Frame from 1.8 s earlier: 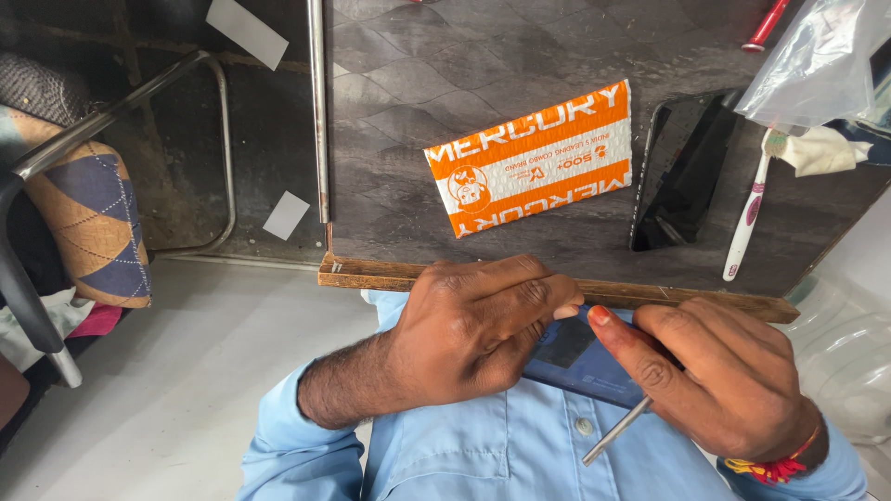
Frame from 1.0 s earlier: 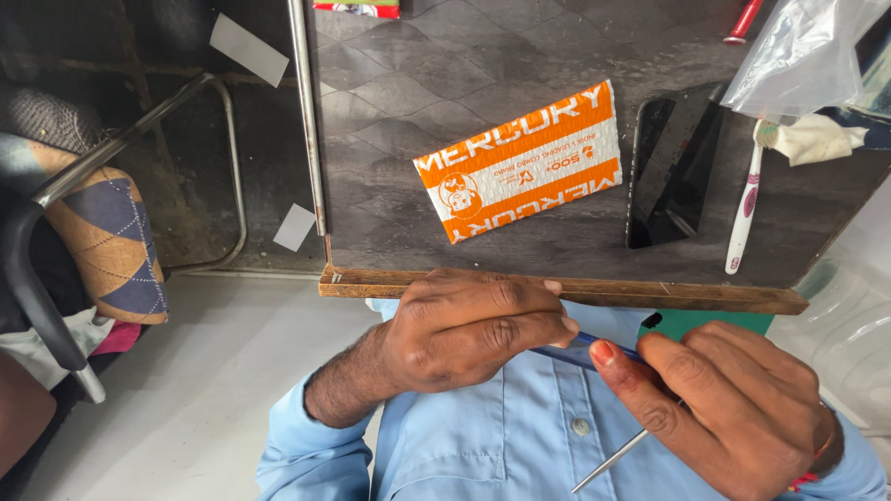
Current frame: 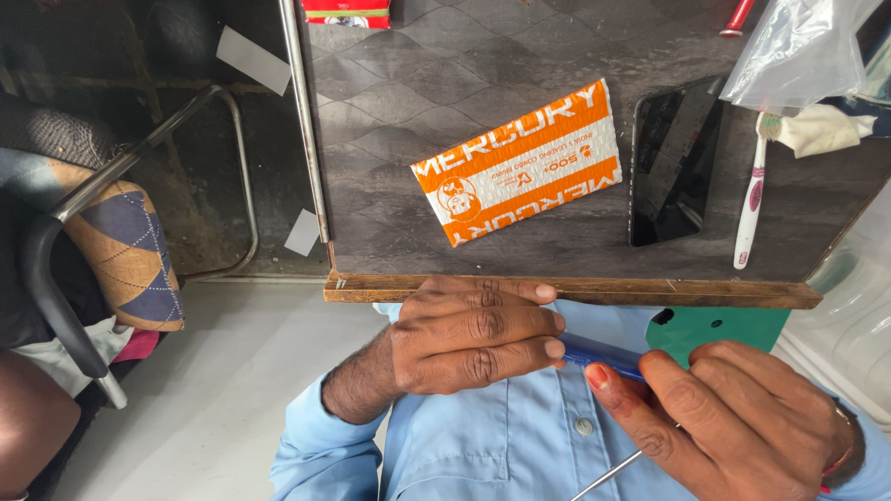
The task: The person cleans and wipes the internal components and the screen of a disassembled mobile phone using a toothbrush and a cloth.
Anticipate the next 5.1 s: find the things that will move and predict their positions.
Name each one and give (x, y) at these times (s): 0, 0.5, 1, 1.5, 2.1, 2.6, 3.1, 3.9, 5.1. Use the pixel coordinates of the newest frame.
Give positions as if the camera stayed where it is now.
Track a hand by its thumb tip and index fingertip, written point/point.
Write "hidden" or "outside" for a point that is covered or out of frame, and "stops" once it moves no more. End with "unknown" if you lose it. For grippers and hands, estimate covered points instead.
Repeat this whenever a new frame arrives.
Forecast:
blue phone back cover: (592, 356) (589, 352) (588, 347) (584, 343) (582, 342) (586, 352) (585, 354) (572, 339) (596, 364)
thin metal tool: (631, 459) (636, 455) (636, 451) (644, 449) (644, 445) (658, 444) (663, 425) (696, 296) (696, 299)
left hand: (559, 370)/(562, 345) (551, 364)/(559, 344) (556, 355)/(558, 340) (559, 348)/(558, 332) (552, 333)/(560, 329) (563, 355)/(576, 337) (561, 323)/(570, 316) (503, 435)/(545, 225) (533, 437)/(534, 262)
right hand: (605, 378)/(603, 374) (609, 374)/(610, 363) (606, 373)/(609, 357) (618, 374)/(611, 353) (613, 371)/(609, 348) (629, 394)/(615, 345) (601, 360)/(611, 337) (607, 299)/(608, 271) (611, 314)/(605, 285)

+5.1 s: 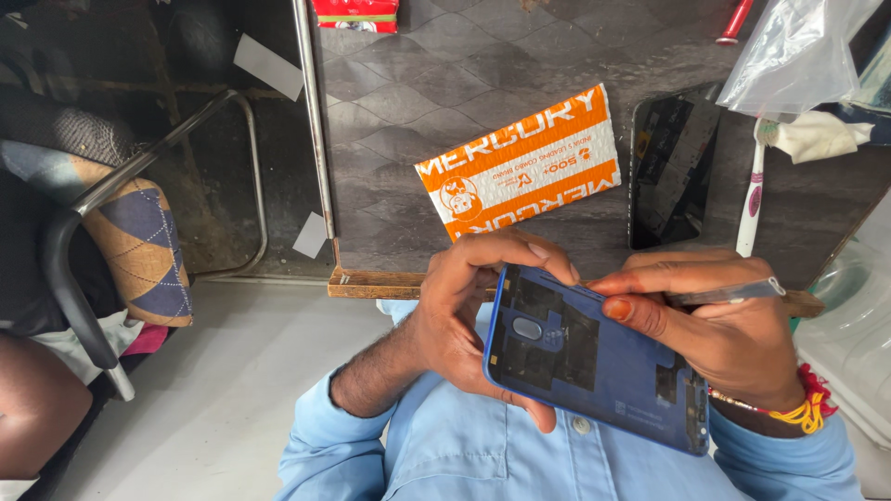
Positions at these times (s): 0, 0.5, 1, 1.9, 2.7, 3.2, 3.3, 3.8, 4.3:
blue phone back cover: (596, 356) (568, 284) (548, 266) (553, 285) (550, 287) (554, 294) (560, 291) (514, 238) (528, 230)
thin metal tool: (696, 295) (674, 362) (604, 390) (676, 260) (667, 262) (659, 263) (667, 256) (630, 55) (647, 127)
left hand: (533, 426)/(535, 253) (544, 320)/(536, 179) (553, 284)/(535, 188) (421, 250)/(555, 175) (422, 258)/(555, 191) (440, 259)/(591, 234) (433, 243)/(590, 226) (372, 171)/(537, 141) (395, 115)/(593, 132)
right hand: (612, 310)/(606, 282) (620, 267)/(632, 238) (599, 300)/(611, 301) (609, 260)/(611, 241) (607, 270)/(604, 249) (603, 252)/(602, 243) (614, 249)/(606, 240) (650, 80)/(638, 40) outside

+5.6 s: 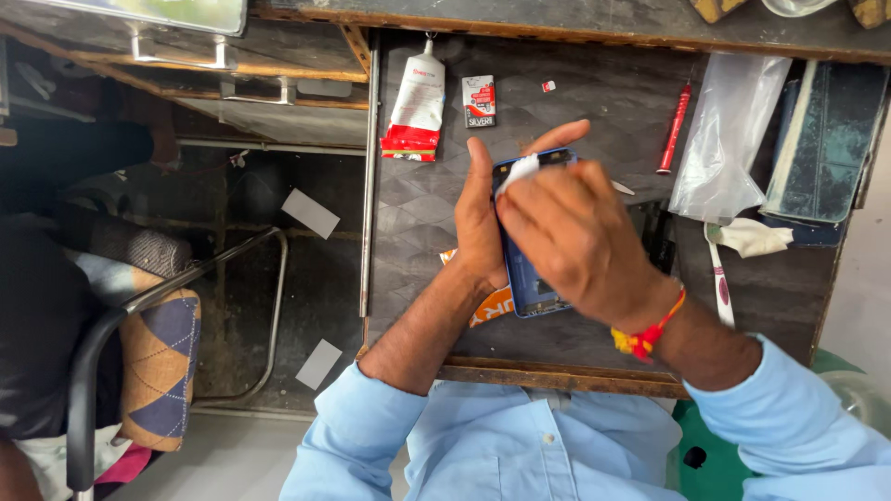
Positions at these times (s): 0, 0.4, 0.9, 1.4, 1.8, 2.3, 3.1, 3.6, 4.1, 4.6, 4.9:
blue phone back cover: (529, 244) (527, 233) (535, 232) (534, 223) (541, 215) (537, 220) (531, 216) (537, 217) (494, 192) (497, 200) (504, 197)
white wiping cloth: (521, 171) (773, 242) (763, 137) stops
white and pink toothbrush: (720, 283) (720, 283) (720, 283) (754, 323) (661, 325) (582, 212) (556, 276) (546, 260) (565, 294) (577, 249) (536, 274)
left hand: (457, 139)/(575, 137) (432, 152)/(547, 131) (453, 145)/(555, 134) (443, 138)/(564, 124) (443, 152)/(561, 121) (440, 159)/(551, 128) (441, 138)/(567, 123) (430, 149)/(548, 124) (373, 158)/(490, 102) (381, 164)/(491, 106) (385, 156)/(499, 105)
right hand: (516, 229)/(506, 204) (790, 248)/(788, 240) (806, 223)/(830, 201) (755, 338)/(756, 328) (669, 351)/(666, 307) (584, 237)/(584, 211) (576, 310)/(552, 269) (572, 297)/(554, 262) (577, 319)/(561, 281) (588, 279)/(582, 239) (552, 308)/(536, 271)

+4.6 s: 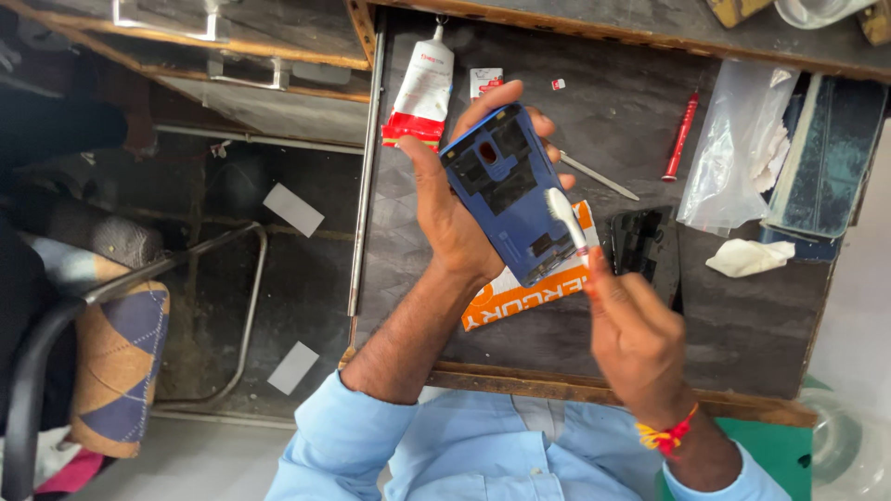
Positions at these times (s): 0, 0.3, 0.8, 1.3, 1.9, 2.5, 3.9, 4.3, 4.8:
blue phone back cover: (511, 195) (519, 192) (500, 195) (480, 187) (498, 189) (506, 194) (497, 182) (496, 183) (507, 196)
white and pink toothbrush: (583, 253) (539, 277) (601, 283) (728, 298) (538, 298) (531, 274) (548, 306) (570, 296) (587, 265)
left hand: (391, 146)/(512, 94) (396, 138)/(520, 95) (373, 147)/(496, 94) (345, 135)/(470, 84) (368, 132)/(488, 86) (390, 128)/(509, 97) (376, 133)/(507, 93) (378, 139)/(510, 95) (399, 142)/(509, 101)
right hand: (593, 285)/(593, 243) (555, 313)/(544, 273) (607, 316)/(610, 277) (733, 347)/(726, 322) (557, 328)/(562, 326) (557, 311)/(554, 295) (575, 342)/(578, 336) (593, 339)/(593, 332) (603, 305)/(610, 287)

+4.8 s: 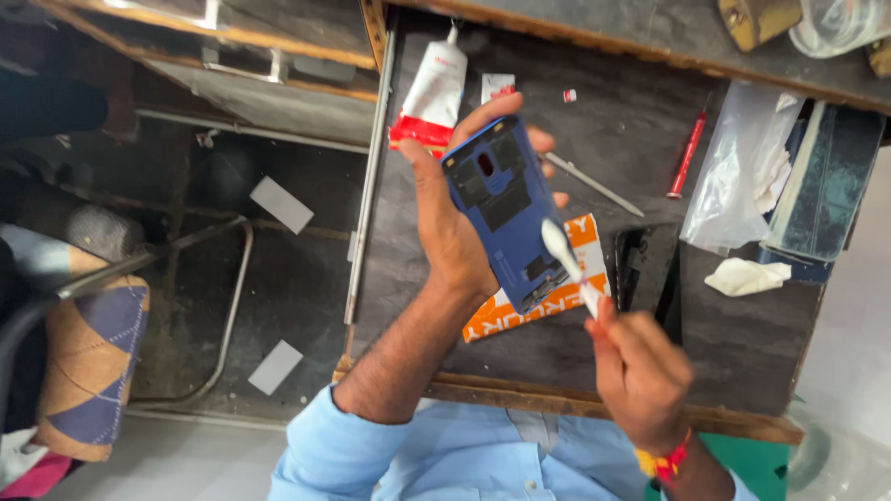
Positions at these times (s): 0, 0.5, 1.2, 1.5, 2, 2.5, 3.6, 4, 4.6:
blue phone back cover: (507, 213) (519, 217) (520, 223) (531, 226) (531, 234) (533, 236) (538, 242) (541, 250) (518, 225)
white and pink toothbrush: (583, 283) (585, 257) (589, 282) (590, 241) (584, 250) (586, 237) (594, 221) (563, 240) (536, 312)
left hand: (396, 154)/(510, 115) (419, 154)/(525, 123) (423, 159)/(534, 117) (444, 158)/(551, 131) (448, 155)/(559, 126) (446, 156)/(562, 127) (448, 161)/(570, 132) (452, 153)/(580, 145) (405, 150)/(536, 124)
right hand: (597, 321)/(604, 304) (599, 297)/(605, 280) (599, 316)/(606, 304) (599, 287)/(609, 273) (591, 288)/(603, 266) (599, 279)/(608, 259) (607, 273)/(617, 239) (587, 279)/(592, 255) (563, 351)/(561, 318)

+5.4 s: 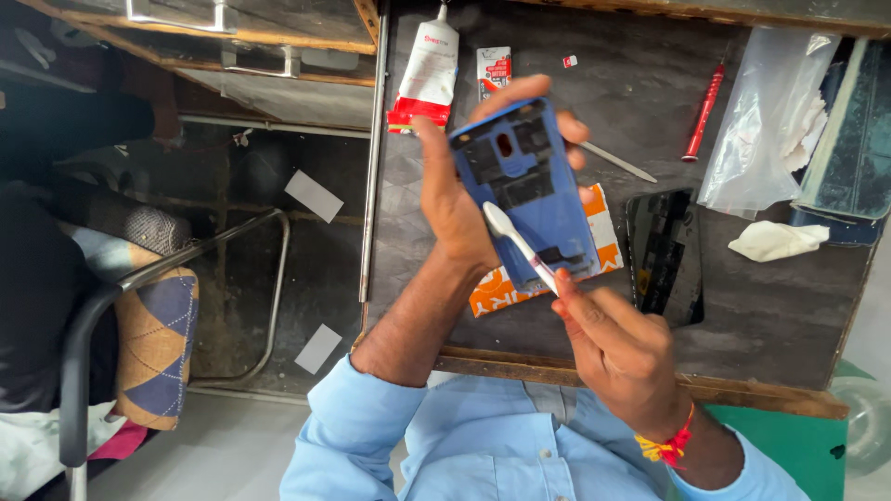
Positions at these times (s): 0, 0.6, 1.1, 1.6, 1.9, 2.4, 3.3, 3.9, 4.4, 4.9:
blue phone back cover: (525, 193) (519, 181) (497, 167) (496, 165) (514, 174) (510, 183) (519, 189) (525, 199) (538, 205) (534, 206)
white and pink toothbrush: (537, 263) (586, 281) (600, 270) (609, 262) (602, 237) (600, 250) (556, 256) (567, 242) (594, 194) (564, 227)
left hand: (402, 121)/(534, 95) (402, 148)/(536, 100) (374, 145)/(501, 74) (367, 130)/(492, 65) (384, 124)/(507, 73) (385, 125)/(511, 78) (398, 127)/(529, 86) (410, 131)/(541, 96) (424, 131)/(553, 107) (430, 125)/(560, 101)
right hand: (562, 312)/(562, 276) (614, 320)/(610, 297) (618, 308)/(623, 279) (628, 302)/(634, 275) (617, 278)/(624, 253) (617, 288)/(622, 260) (573, 300)/(577, 271) (584, 287)/(591, 253) (610, 248)/(618, 208) (595, 278)/(604, 238)

